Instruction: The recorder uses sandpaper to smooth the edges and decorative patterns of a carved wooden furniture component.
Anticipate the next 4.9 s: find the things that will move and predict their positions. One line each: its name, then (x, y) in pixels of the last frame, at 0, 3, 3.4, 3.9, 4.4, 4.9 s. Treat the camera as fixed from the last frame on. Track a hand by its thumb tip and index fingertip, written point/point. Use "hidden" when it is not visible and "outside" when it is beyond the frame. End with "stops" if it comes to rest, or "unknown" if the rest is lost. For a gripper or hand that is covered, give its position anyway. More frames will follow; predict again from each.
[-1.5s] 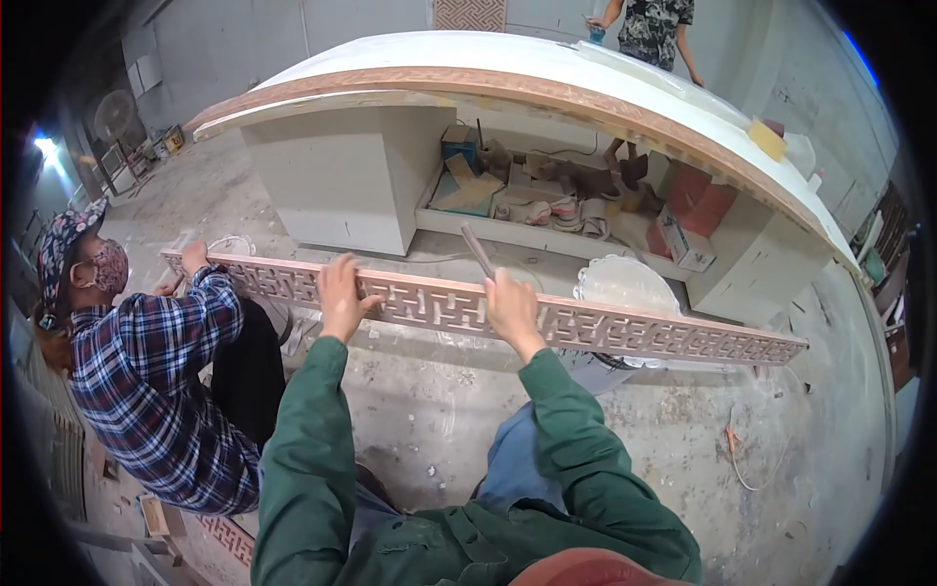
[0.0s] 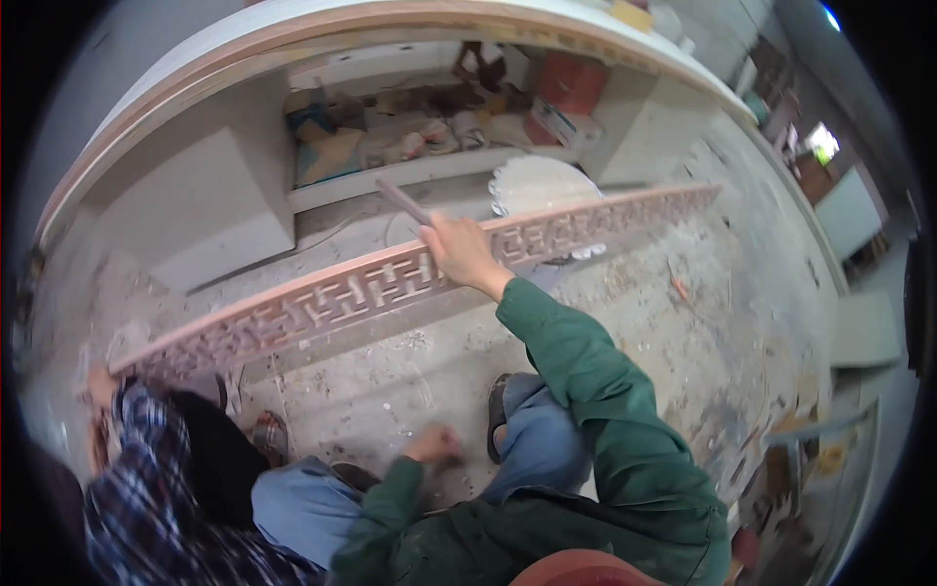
long carved wooden lattice panel: (403, 278) (372, 287) (377, 286) (370, 288) (358, 287) (368, 291)
sandpaper-wrapped stick: (420, 217) (450, 211) (453, 211) (463, 209) (442, 209) (445, 213)
right hand: (424, 233)/(435, 233) (454, 232)/(466, 238) (456, 230)/(466, 235) (455, 230)/(463, 232) (443, 227)/(456, 232) (448, 236)/(459, 241)

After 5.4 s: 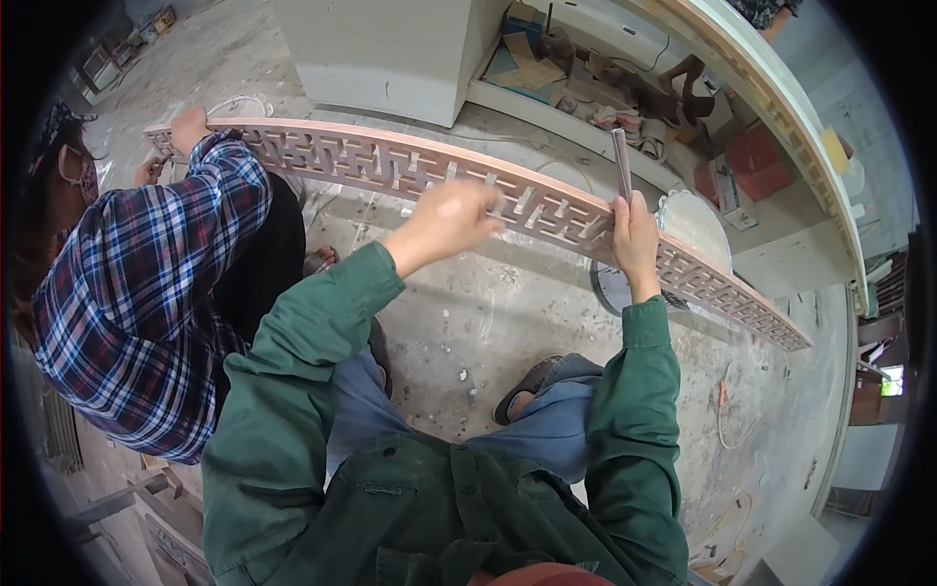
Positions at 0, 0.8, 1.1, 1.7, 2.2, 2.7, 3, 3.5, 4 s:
long carved wooden lattice panel: (512, 198) (533, 207) (537, 202) (533, 199) (531, 198) (497, 185) stops
sandpaper-wrapped stick: (625, 182) (597, 209) (594, 209) (565, 217) (556, 228) (527, 239) (509, 235) (491, 235) (488, 226)
left hand: (496, 226)/(495, 179) (483, 183)/(480, 164) (486, 175)/(484, 159) (478, 173)/(476, 162) (474, 162)/(484, 151) (461, 174)/(476, 163) (464, 176)/(470, 158) (474, 183)/(467, 162) (479, 183)/(467, 160)
right hand: (620, 200)/(623, 212) (595, 229)/(598, 214) (589, 227)/(595, 231) (566, 230)/(566, 233) (556, 237)/(558, 243) (526, 245)/(533, 259) (503, 239)/(507, 248) (485, 237)/(490, 240) (480, 216)/(488, 223)

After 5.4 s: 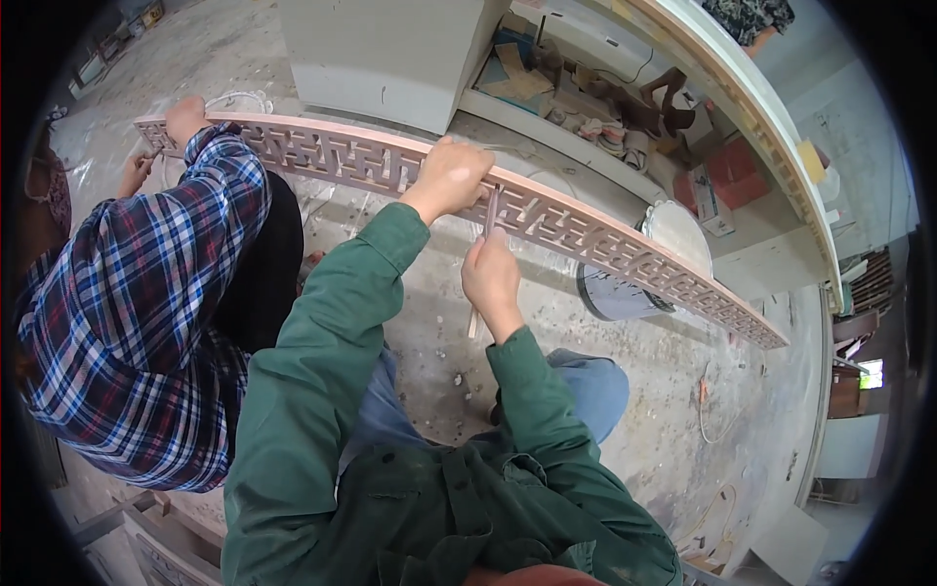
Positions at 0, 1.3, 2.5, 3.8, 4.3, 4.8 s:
sandpaper-wrapped stick: (486, 246) (485, 244) (488, 231) (523, 245) (518, 261) (529, 249)
right hand: (479, 239)/(489, 239) (486, 215)/(480, 224) (492, 199)/(483, 212) (522, 207)/(519, 214) (525, 225)/(523, 231) (525, 203)/(523, 208)

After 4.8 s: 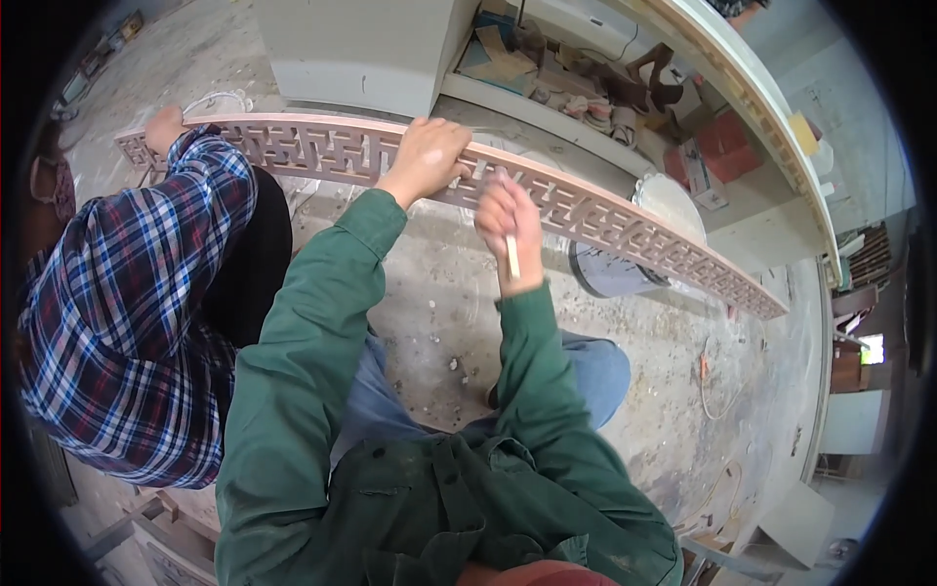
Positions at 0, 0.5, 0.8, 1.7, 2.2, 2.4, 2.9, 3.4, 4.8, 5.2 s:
long carved wooden lattice panel: (488, 182) (470, 176) (465, 166) (467, 165) (469, 167) (472, 168) (473, 175) stops
sandpaper-wrapped stick: (508, 224) (468, 210) (456, 205) (454, 215) (451, 226) (458, 218) (459, 216) (463, 232) (470, 223) (464, 229)
right hand: (501, 178)/(499, 184) (461, 182)/(450, 192) (459, 177)/(450, 189) (449, 192)/(459, 195) (444, 211)/(453, 215) (454, 186)/(453, 198) (479, 175)/(457, 184) (482, 192)/(460, 203) (478, 178)/(461, 197) (470, 194)/(453, 213)

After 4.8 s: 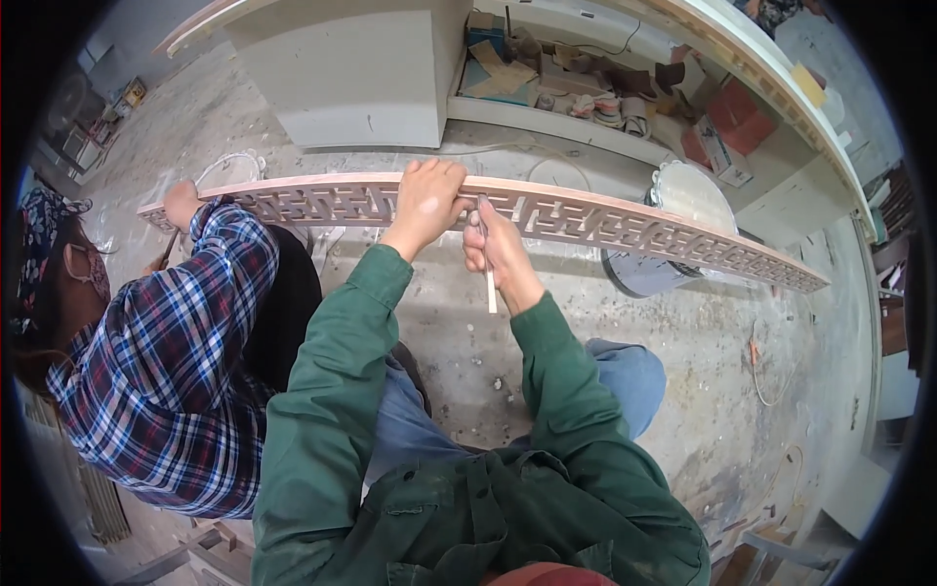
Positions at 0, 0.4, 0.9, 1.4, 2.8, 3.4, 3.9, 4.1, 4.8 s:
sandpaper-wrapped stick: (486, 251) (480, 257) (487, 257) (490, 256) (488, 242) (481, 262) (478, 249) (482, 258) (516, 296)
right hand: (487, 204)/(473, 226) (481, 222)/(468, 243) (489, 215)/(473, 237) (495, 214)/(478, 230) (491, 201)/(478, 220) (486, 219)/(471, 240) (489, 209)/(473, 224) (491, 220)/(477, 235) (526, 268)/(508, 288)

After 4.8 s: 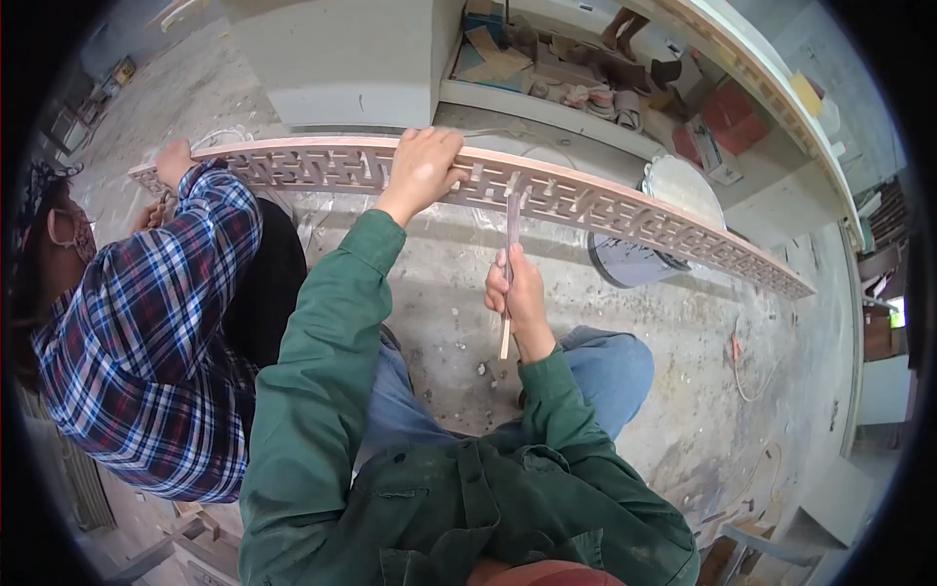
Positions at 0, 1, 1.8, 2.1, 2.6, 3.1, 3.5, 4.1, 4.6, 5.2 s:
sandpaper-wrapped stick: (509, 272) (502, 218) (511, 279) (519, 284) (533, 247) (531, 249) (498, 255) (500, 245) (499, 240) (521, 265)
left hand: (463, 176)/(457, 154) (461, 171)/(463, 153) (454, 170)/(453, 136) (449, 165)/(443, 137) (455, 169)/(453, 148) (444, 159)/(448, 148) (451, 174)/(450, 150) stops
right hand: (520, 245)/(501, 264) (498, 235)/(500, 197) (506, 273)/(507, 273) (514, 277)/(512, 280) (525, 251)/(528, 238) (517, 242)/(520, 254) (483, 233)/(479, 248) (482, 240)/(493, 229) (486, 239)/(501, 198) (509, 228)/(498, 237)

